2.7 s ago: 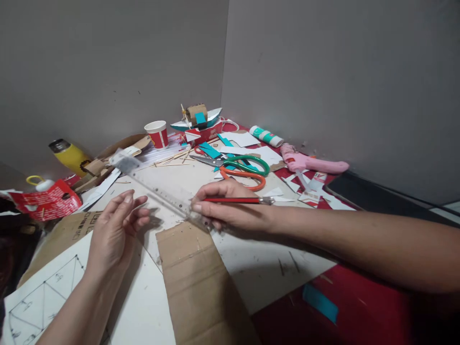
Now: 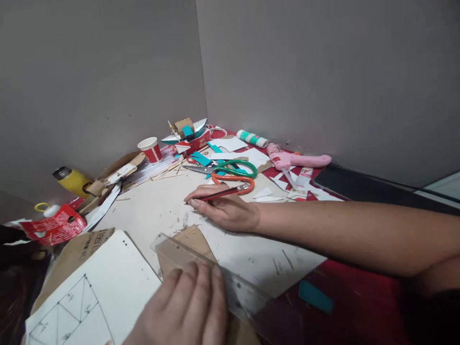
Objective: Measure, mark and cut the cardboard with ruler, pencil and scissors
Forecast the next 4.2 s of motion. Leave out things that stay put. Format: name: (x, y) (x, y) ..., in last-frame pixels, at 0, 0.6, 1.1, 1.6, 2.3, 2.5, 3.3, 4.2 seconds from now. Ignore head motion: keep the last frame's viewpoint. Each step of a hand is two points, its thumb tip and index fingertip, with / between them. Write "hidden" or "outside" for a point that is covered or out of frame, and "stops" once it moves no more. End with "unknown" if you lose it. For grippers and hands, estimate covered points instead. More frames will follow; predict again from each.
clear plastic ruler: (212, 278) (214, 282) (215, 286) (201, 278) (197, 274) (201, 276) (206, 289) (203, 292)
red and black pencil: (218, 194) (213, 197) (214, 200) (218, 204) (214, 203) (211, 203) stops
right hand: (191, 203)/(186, 206) (190, 206)/(186, 209) (190, 207)/(186, 210) (188, 211)/(184, 217) stops

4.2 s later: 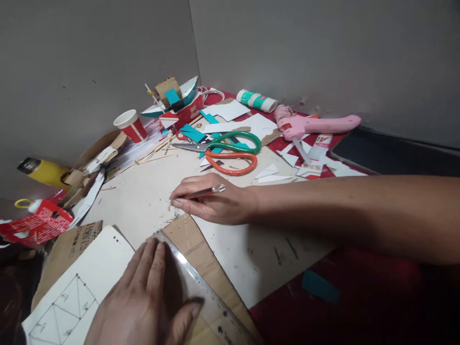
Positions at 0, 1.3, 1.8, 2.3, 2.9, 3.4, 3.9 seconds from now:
clear plastic ruler: (197, 287) (201, 284) (205, 285) (199, 279) (203, 279) (206, 278) (202, 275)
left hand: (185, 298)/(163, 243) (199, 287)/(171, 224) (193, 270)/(166, 222) (158, 271)/(147, 225) (174, 269)/(162, 230) (175, 270)/(163, 229) (200, 307)/(176, 248)

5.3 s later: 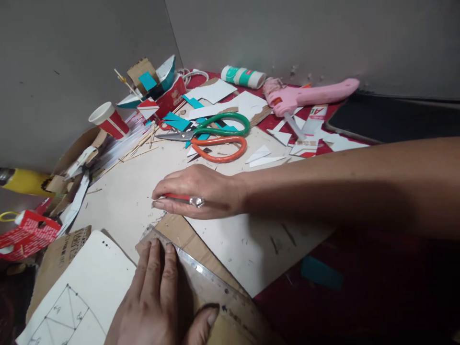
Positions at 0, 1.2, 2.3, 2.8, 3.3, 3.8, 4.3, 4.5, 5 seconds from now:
red and black pencil: (178, 197) (190, 212) (192, 205) (193, 205) (192, 205) (193, 218) (192, 213) (191, 217) (185, 219)
left hand: (197, 306)/(171, 248) (201, 296)/(174, 244) (202, 299)/(173, 247) stops
right hand: (160, 207)/(159, 208) (165, 233)/(158, 234) (163, 220)/(164, 224) (166, 221)/(164, 225) (167, 224)/(163, 227) (168, 236)/(163, 240) (166, 232)/(164, 236) (166, 234)/(162, 238) (162, 233)/(159, 238)

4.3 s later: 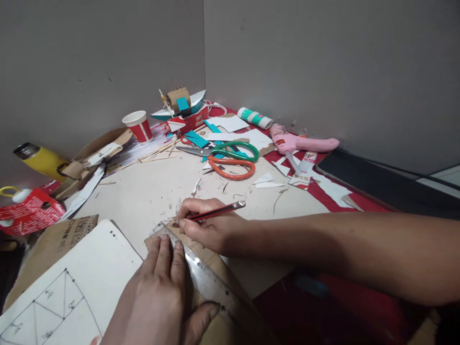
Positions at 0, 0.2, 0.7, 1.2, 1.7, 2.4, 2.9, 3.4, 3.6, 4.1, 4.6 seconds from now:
red and black pencil: (209, 214) (207, 217) (200, 219) (200, 217) (208, 226) (212, 250) (224, 239) (220, 209) (219, 217) (217, 222) (222, 215)
left hand: (205, 301)/(180, 242) (205, 300)/(180, 240) (205, 299)/(181, 239) (204, 299)/(183, 239) (204, 299)/(186, 244) (203, 298)/(188, 248) (202, 297)/(187, 246) (203, 309)/(183, 255) (202, 307)/(181, 253) stops
right hand: (183, 226)/(180, 229) (182, 228)/(178, 231) (178, 228)/(175, 231) (180, 228)/(179, 232) (184, 238)/(190, 238) (191, 255)/(199, 268) (191, 250)/(203, 256) (194, 230)/(189, 237) (197, 241)/(196, 247) (197, 246)/(200, 251) (197, 237)/(197, 246)

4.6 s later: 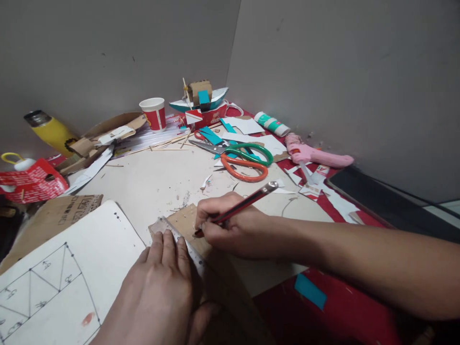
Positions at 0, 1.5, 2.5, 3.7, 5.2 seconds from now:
clear plastic ruler: (193, 261) (207, 258) (176, 203) (143, 174) (140, 172)
red and black pencil: (234, 210) (238, 194) (253, 172) (244, 166) (219, 182)
left hand: (199, 295)/(184, 239) (192, 289)/(193, 296) (165, 227)/(160, 195) (141, 199)/(139, 209) (134, 199)/(131, 222)
right hand: (206, 228)/(206, 236) (198, 187)/(191, 194) (206, 165)/(209, 160) (206, 167)/(195, 174) (186, 182)/(193, 192)

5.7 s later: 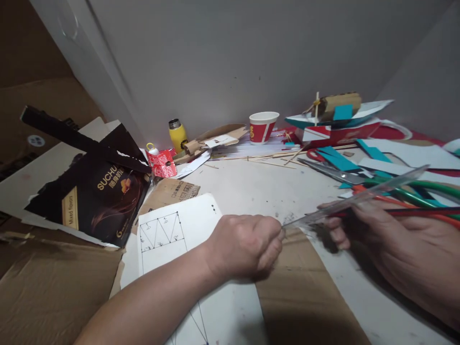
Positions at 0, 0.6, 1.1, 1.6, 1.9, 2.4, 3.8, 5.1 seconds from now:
clear plastic ruler: (338, 205) (323, 198) (290, 186) (277, 174) (279, 177) (278, 194) (265, 189) (276, 195)
red and black pencil: (399, 212) (394, 213) (457, 211) (438, 203) (445, 204) (444, 204) (416, 214) (447, 210)
left hand: (279, 234)/(274, 246) (272, 230)/(271, 238) (260, 210)/(263, 219) (256, 197)/(254, 206) (258, 200)/(256, 203) (257, 203)/(248, 206) (249, 198)/(241, 202) (248, 201)/(240, 204)
right hand: (344, 200)/(328, 230) (338, 200)/(329, 224) (344, 198)/(318, 209) (362, 192)/(326, 206) (361, 192)/(330, 207) (359, 193)/(328, 208) (346, 198)/(321, 212) (354, 196)/(323, 205)

